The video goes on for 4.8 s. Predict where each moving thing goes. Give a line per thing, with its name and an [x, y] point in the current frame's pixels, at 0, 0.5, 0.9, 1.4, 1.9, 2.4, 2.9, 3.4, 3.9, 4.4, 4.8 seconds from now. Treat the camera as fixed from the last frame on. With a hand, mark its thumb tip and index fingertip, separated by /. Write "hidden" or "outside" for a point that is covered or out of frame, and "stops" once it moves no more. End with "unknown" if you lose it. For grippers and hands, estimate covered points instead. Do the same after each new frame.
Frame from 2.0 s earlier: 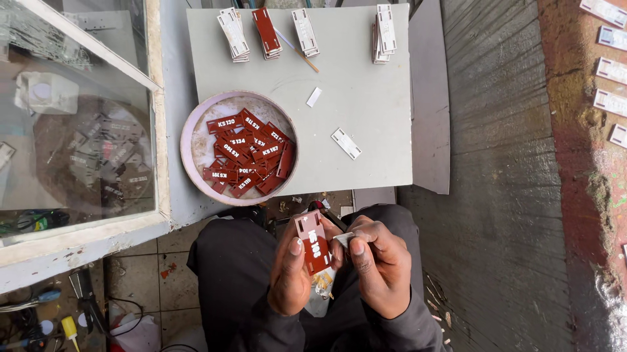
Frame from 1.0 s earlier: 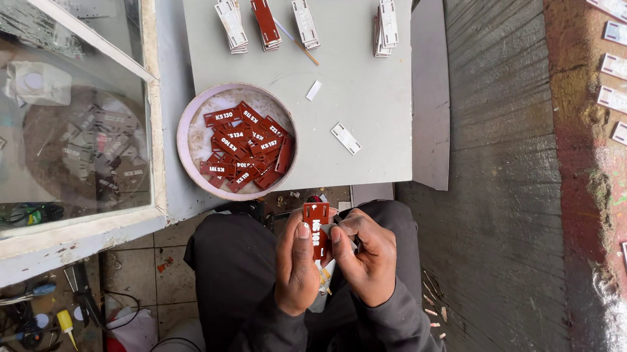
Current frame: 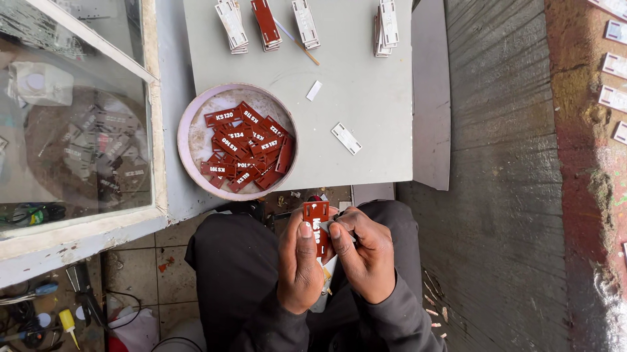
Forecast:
red plastic tag marked KS 108: [316, 229] [317, 231] [318, 232] [317, 234] [313, 230] [311, 233] [310, 233] [311, 234] [308, 234] [301, 229] [305, 235]
small metal blade: [327, 226] [329, 227] [327, 228] [330, 236] [342, 234] [339, 232] [339, 231] [338, 233] [332, 239] [331, 247] [329, 246]
left hand: [303, 225]/[328, 212] [303, 227]/[329, 214] [305, 228]/[329, 212] [301, 228]/[332, 216] [314, 239]/[331, 211] [315, 236]/[331, 217] [314, 232]/[331, 225] [310, 234]/[331, 224] [305, 235]/[328, 221] [304, 243]/[315, 205] [305, 252]/[319, 213]
right hand: [334, 229]/[332, 244] [338, 230]/[339, 244] [333, 230]/[336, 248] [341, 238]/[340, 251] [353, 236]/[348, 247] [350, 235]/[349, 247] [350, 234]/[349, 246] [348, 235]/[348, 245] [342, 244]/[340, 255] [342, 251]/[341, 266] [337, 250]/[335, 246]

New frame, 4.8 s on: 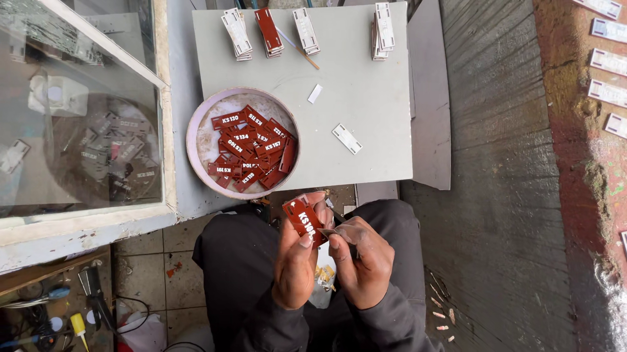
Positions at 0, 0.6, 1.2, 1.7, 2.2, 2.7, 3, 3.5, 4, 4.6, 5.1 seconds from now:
red plastic tag marked KS 108: [306, 222] [295, 216] stops
small metal blade: [328, 233] [339, 229] [352, 226] [352, 225] [351, 223] [352, 223] [352, 223] [352, 223] [353, 223] [348, 228] hidden
left hand: [306, 237]/[319, 203] [300, 226]/[313, 205] [301, 230]/[312, 211] [306, 230]/[312, 211] stops
right hand: [336, 237]/[335, 234] [359, 234]/[354, 231] [362, 234]/[353, 232] [362, 234]/[353, 230] [362, 234]/[356, 231] [363, 233]/[356, 231] [363, 234]/[356, 231] [363, 234]/[358, 232] [364, 233]/[357, 233] [364, 232]/[358, 230] [364, 231]/[357, 227]

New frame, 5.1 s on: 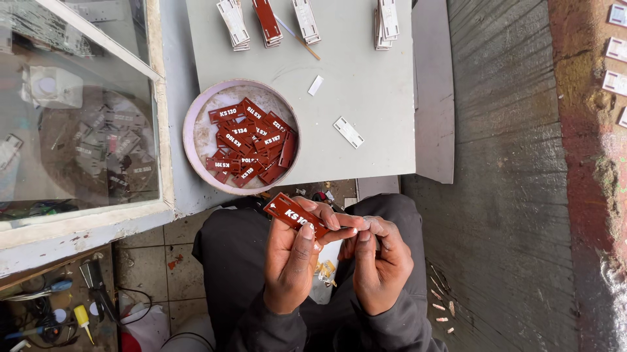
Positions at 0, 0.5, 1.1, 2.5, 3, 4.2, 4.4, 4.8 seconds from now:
red plastic tag marked KS 108: [296, 216] [293, 215] [304, 216] [266, 130] stops
small metal blade: hidden hidden [338, 206] [385, 146] [347, 176] [359, 240] [359, 234] [351, 212]
red plastic tag with white peel-off covering: [348, 132] [348, 132] [348, 132] [348, 132] [330, 164] [300, 223] [298, 207] [283, 170]
left hand: [309, 230]/[317, 212] [320, 228]/[313, 209] [293, 225]/[305, 207] [265, 194]/[270, 183] [295, 193]/[301, 186] [321, 232]/[314, 226] [321, 225]/[314, 221] [316, 201]/[309, 198]
right hand: [367, 230]/[359, 227] [367, 229]/[356, 226] [318, 209]/[319, 204] [385, 139]/[384, 130] [331, 180]/[344, 173] [347, 235]/[351, 228] [347, 229]/[352, 227] [341, 206]/[343, 201]

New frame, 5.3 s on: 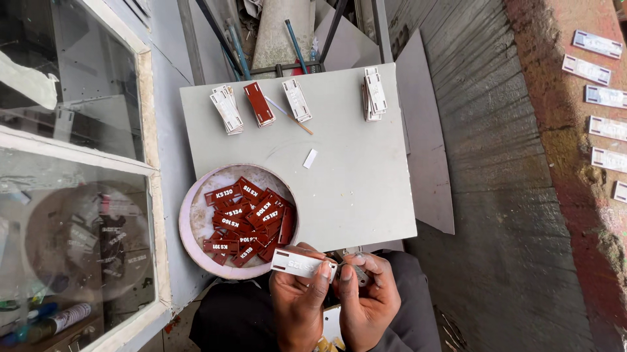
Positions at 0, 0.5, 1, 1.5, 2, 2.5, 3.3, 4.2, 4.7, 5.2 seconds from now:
small metal blade: [359, 274] [359, 267] [367, 338] outside outside outside outside outside outside outside
red plastic tag with white peel-off covering: [305, 265] [306, 258] [302, 348] outside outside outside outside outside outside outside
left hand: [328, 267]/[322, 262] [328, 257]/[324, 255] [327, 340]/[320, 339] outside outside outside outside outside outside outside
right hand: [348, 267]/[350, 262] [351, 262]/[352, 254] [355, 333]/[356, 319] outside outside outside outside outside outside outside

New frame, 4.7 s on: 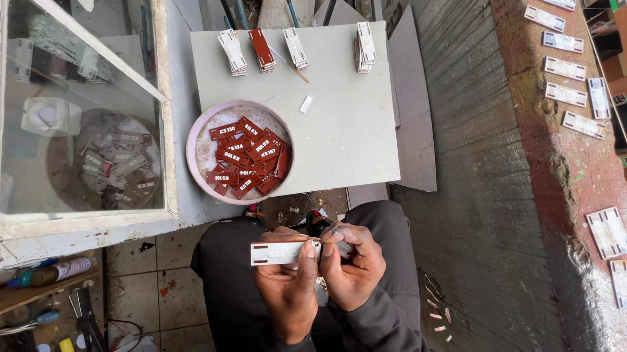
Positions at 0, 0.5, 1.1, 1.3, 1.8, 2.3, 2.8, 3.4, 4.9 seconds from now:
small metal blade: [343, 248] [344, 250] [341, 247] [340, 243] [347, 228] [340, 227] [362, 213] hidden hidden
red plastic tag with white peel-off covering: [285, 252] [283, 254] [283, 251] [284, 250] [297, 238] [298, 235] [292, 235] [301, 238] [300, 223]
left hand: [310, 245]/[306, 246] [308, 246]/[304, 247] [308, 243]/[304, 244] [310, 241]/[303, 241] [317, 246]/[312, 217] [312, 236]/[309, 216] [311, 233]/[302, 214] [315, 235]/[310, 218] [311, 221]/[303, 205]
right hand: [329, 243]/[331, 238] [329, 247]/[332, 241] [326, 243]/[329, 239] [327, 240]/[330, 236] [333, 223]/[336, 223] [324, 224]/[326, 223] [355, 209]/[349, 200] [327, 228]/[330, 234] [335, 300]/[344, 304]

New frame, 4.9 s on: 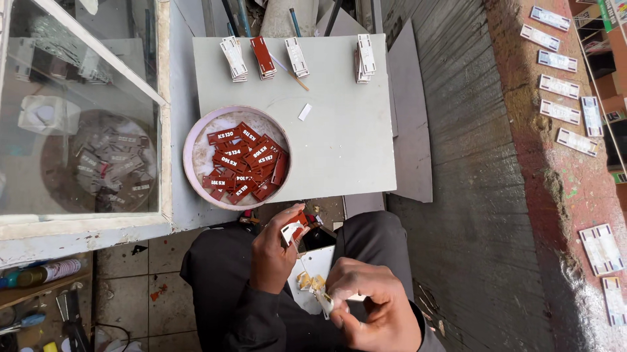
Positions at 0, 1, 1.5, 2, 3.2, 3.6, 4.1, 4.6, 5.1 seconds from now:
red plastic tag with white peel-off covering: [295, 229] [299, 233] [282, 225] [281, 229] [294, 252] [298, 244] [299, 242] [288, 247] [287, 247]
left hand: [305, 228]/[298, 211] [294, 244]/[305, 219] [298, 231]/[291, 213] [297, 234]/[293, 220] [306, 252]/[310, 240] [310, 256]/[314, 245] [311, 255]/[313, 243] [300, 264]/[302, 241] [305, 259]/[300, 238]
right hand: [326, 307]/[335, 312] [319, 251]/[322, 251] [361, 287]/[350, 270] [354, 243]/[352, 237] [295, 245]/[300, 239] [307, 251]/[311, 253] [299, 248]/[302, 240] [325, 242]/[338, 251] [330, 240]/[324, 239]

